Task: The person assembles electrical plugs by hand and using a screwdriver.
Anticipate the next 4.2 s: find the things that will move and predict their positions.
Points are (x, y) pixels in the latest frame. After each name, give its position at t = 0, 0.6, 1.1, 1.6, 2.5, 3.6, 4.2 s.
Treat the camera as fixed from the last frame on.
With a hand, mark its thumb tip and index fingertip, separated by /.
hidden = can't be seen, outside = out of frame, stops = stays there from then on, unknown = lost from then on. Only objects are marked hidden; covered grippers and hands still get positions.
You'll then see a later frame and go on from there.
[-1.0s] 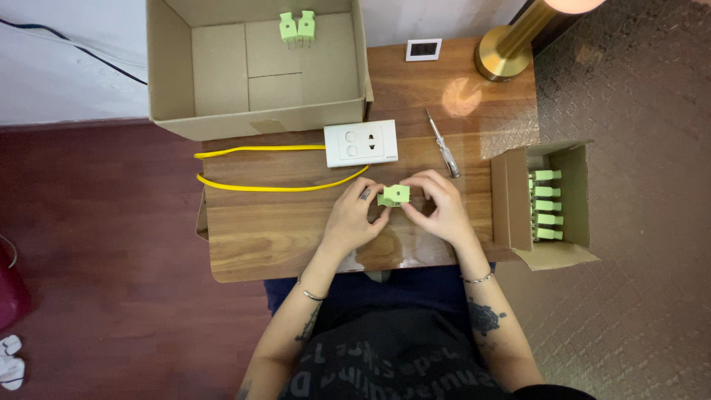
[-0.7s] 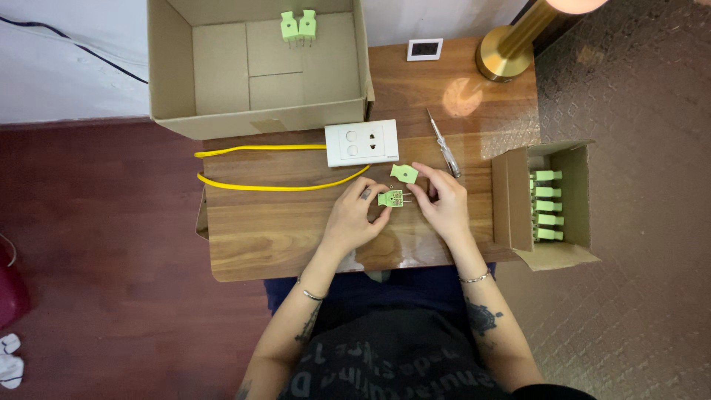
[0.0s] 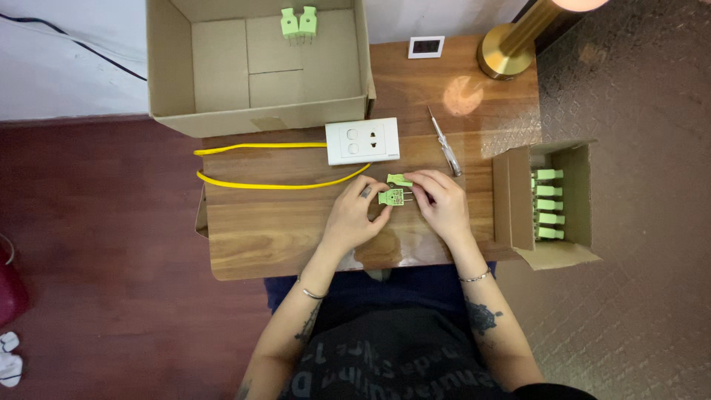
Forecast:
green plug cover: (400, 180) (408, 169) stops
brass plug prong: (405, 193) (405, 193) (405, 193) (405, 192) (410, 180) stops
right hand: (413, 184)/(405, 180) (417, 179)/(413, 176) (413, 184)/(411, 180) (411, 192)/(409, 191) (420, 184)/(419, 183) (412, 198)/(411, 195) (412, 192)/(413, 188)

